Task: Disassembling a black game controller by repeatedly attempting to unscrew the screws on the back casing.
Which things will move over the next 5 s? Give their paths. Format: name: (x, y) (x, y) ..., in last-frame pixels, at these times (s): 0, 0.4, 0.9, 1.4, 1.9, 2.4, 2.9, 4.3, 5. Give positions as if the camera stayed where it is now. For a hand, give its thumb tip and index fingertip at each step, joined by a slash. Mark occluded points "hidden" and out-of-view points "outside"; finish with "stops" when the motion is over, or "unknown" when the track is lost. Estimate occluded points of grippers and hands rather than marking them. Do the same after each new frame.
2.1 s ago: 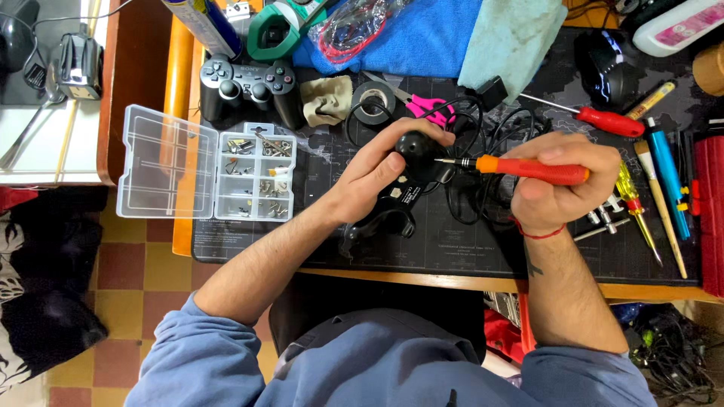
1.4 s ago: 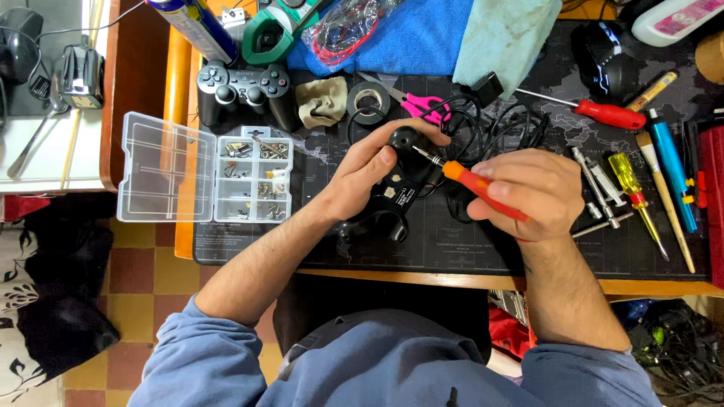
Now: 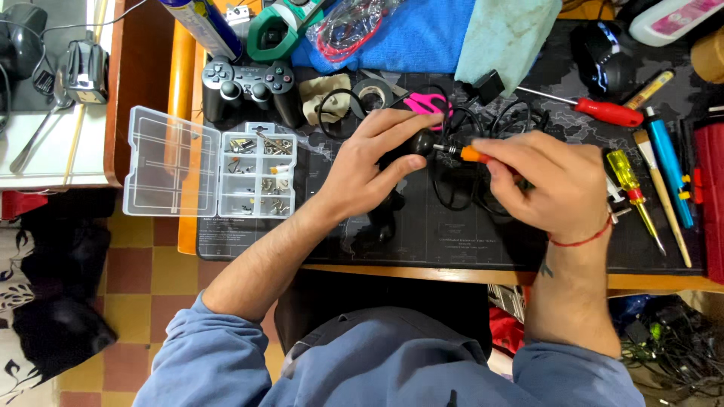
black wired game controller: (390, 192) (391, 200) (388, 204) (386, 208) (387, 207) (385, 207) (385, 206) (388, 204) (389, 190)
red and orange screwdriver: (489, 157) (480, 190) (465, 179) (470, 177) (476, 180) (474, 179) (473, 178) (471, 172) (490, 168)
left hand: (422, 159)/(435, 117) (430, 177)/(449, 138) (424, 177)/(439, 142) (429, 177)/(443, 141) (428, 177)/(441, 143) (428, 176)/(440, 142) (427, 173)/(439, 139) (425, 172)/(439, 139) (404, 150)/(432, 125)
right hand: (497, 148)/(477, 144) (484, 184)/(457, 175) (458, 187)/(442, 165) (470, 168)/(460, 177) (460, 174)/(469, 166) (451, 174)/(465, 170) (453, 173)/(465, 165) (474, 159)/(469, 174) (492, 161)/(485, 153)

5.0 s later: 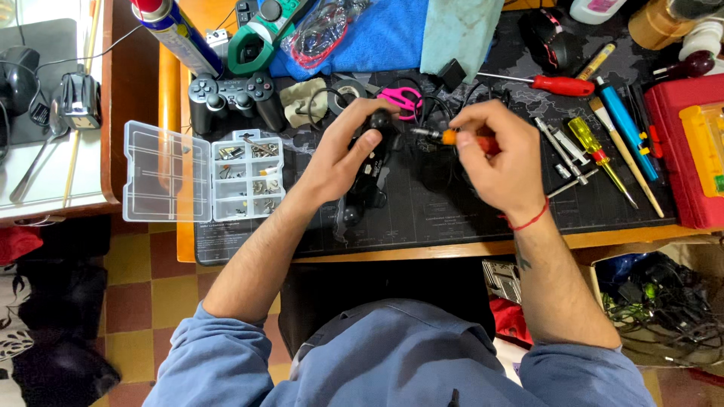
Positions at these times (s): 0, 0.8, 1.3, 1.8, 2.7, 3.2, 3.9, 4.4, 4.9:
red and orange screwdriver: (458, 138) (453, 124) (460, 116) (448, 142) (442, 148) (442, 144) (441, 123) (439, 117) (435, 119)
left hand: (378, 127)/(400, 104) (373, 133)/(408, 121) (377, 129)/(403, 118) (380, 131)/(411, 114) (389, 141)/(409, 113) (387, 138)/(406, 110) (388, 134)/(399, 106) (384, 132)/(394, 102) (385, 130)/(393, 98)
right hand: (459, 132)/(451, 125) (451, 139)/(470, 114) (472, 121)/(477, 102) (443, 149)/(456, 138) (429, 153)/(446, 144) (429, 144)/(445, 138) (433, 125)/(446, 118) (448, 126)/(446, 108) (428, 122)/(430, 117)

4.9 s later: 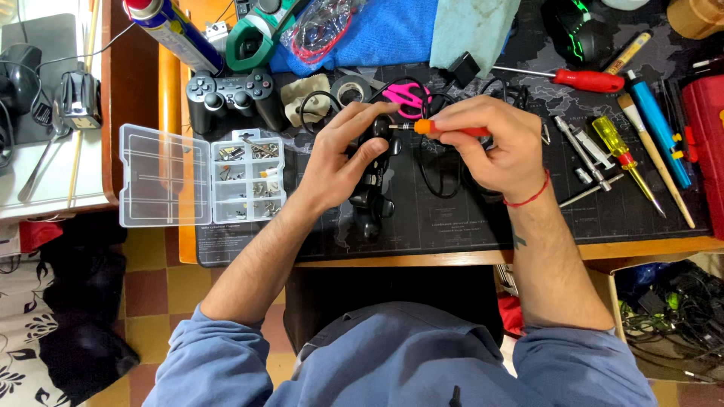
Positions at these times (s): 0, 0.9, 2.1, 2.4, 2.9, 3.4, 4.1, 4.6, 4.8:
black wired game controller: (372, 179) (364, 178) (365, 178) (364, 177) (364, 176) (365, 173) (363, 165) (366, 181) (367, 180)
red and orange screwdriver: (441, 127) (439, 118) (439, 116) (440, 116) (439, 112) (439, 106) (458, 102) (456, 132) (450, 142)
left hand: (386, 138)/(396, 103) (386, 134)/(391, 95) (389, 137)/(390, 95) (388, 134)/(388, 93) (386, 131)/(387, 91) (383, 130)/(383, 90) (360, 121)/(383, 84) (368, 138)/(404, 103) (374, 143)/(405, 107)
right hand: (433, 130)/(435, 125) (438, 123)/(433, 105) (436, 114)/(430, 106) (425, 116)/(426, 106) (440, 113)/(439, 92) (468, 109)/(447, 96) (484, 110)/(499, 78) (476, 146)/(501, 115) (469, 155)/(491, 127)

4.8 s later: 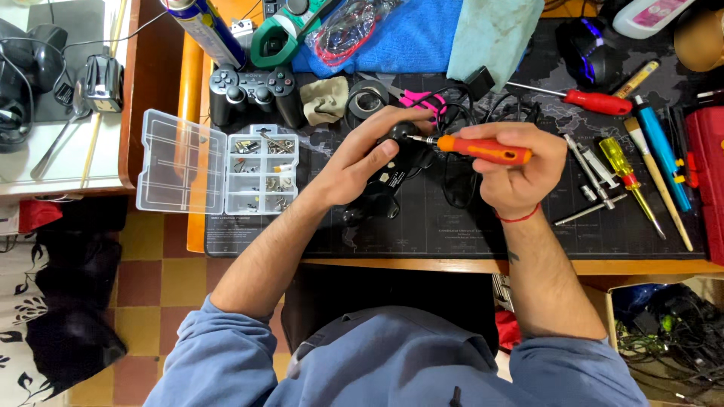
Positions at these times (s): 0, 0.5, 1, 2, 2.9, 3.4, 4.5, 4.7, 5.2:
black wired game controller: (387, 177) (389, 174) (380, 180) (366, 177) (397, 175) (399, 177) (403, 192) (397, 190) (373, 188)
red and orange screwdriver: (468, 147) (465, 146) (493, 123) (504, 118) (502, 133) (497, 148) (468, 144) (455, 143) (395, 125)
left hand: (397, 141)/(429, 110) (402, 139)/(423, 104) (413, 145)/(412, 103) (407, 165)/(414, 141) (409, 136)/(436, 121) (407, 139)/(435, 127) (387, 162)/(412, 146) (368, 164)/(386, 144) (348, 181)/(326, 135)
right hand: (486, 161)/(510, 136) (472, 159)/(496, 138) (506, 131)/(533, 106) (522, 117)/(539, 96) (524, 144)/(541, 119) (514, 165)/(537, 138) (470, 160)/(494, 128) (461, 159)/(482, 125) (399, 126)/(413, 100)

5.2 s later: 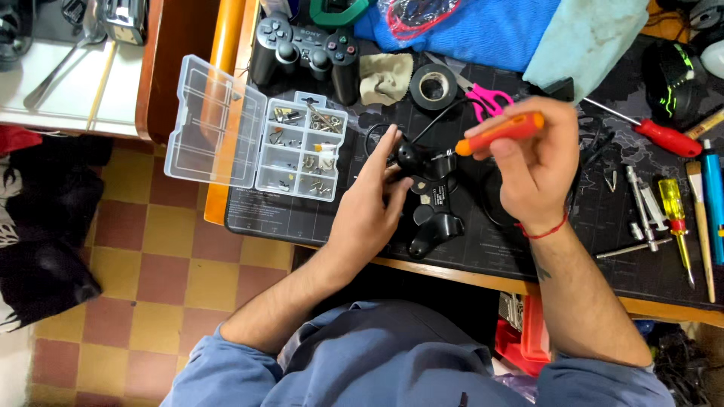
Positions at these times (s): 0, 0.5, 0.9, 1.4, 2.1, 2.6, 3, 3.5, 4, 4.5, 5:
black wired game controller: (431, 194) (431, 192) (429, 192) (422, 192) (417, 195) (416, 194) (417, 195) (416, 196) (412, 198) (413, 202) (414, 207)
red and orange screwdriver: (488, 137) (472, 130) (465, 142) (473, 151) (467, 156) (460, 166) (438, 173) (422, 183) (412, 188) (401, 179) (400, 175)
left hand: (403, 181)/(391, 125) (418, 173)/(405, 150) (411, 180)/(402, 148) (414, 183)/(397, 133) (412, 189)/(391, 140) (412, 193)/(395, 147) (411, 189)/(389, 140) (413, 190)/(392, 142) (412, 189)/(392, 142) (411, 190)/(389, 143) (407, 192)/(392, 142)
right hand: (497, 141)/(514, 111) (505, 113)/(496, 106) (498, 124)/(487, 116) (512, 145)/(505, 124) (500, 161)/(503, 133) (477, 180)/(500, 147) (439, 194)/(458, 158) (421, 208)/(431, 170) (403, 209)/(408, 179) (394, 198)/(399, 175) (398, 176)/(405, 176)

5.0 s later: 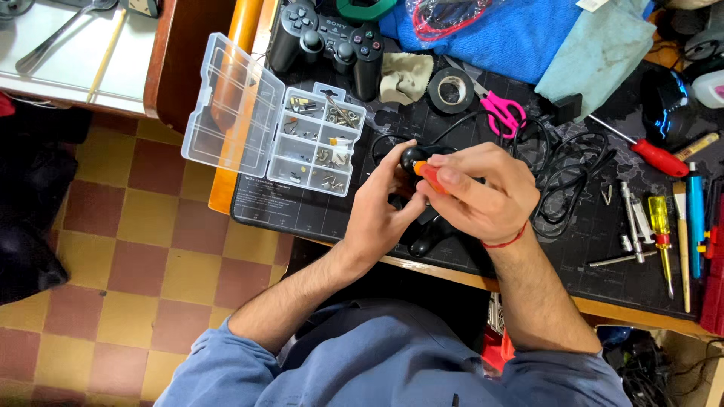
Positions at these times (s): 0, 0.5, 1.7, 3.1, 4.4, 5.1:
red and orange screwdriver: (429, 173) (427, 167) (435, 165) (488, 170) (455, 185) (468, 175)
right hand: (424, 173)/(437, 173) (421, 173)/(410, 175) (435, 173)/(439, 159) (513, 185)/(551, 162) (448, 194)/(470, 193) (462, 177)/(497, 163)

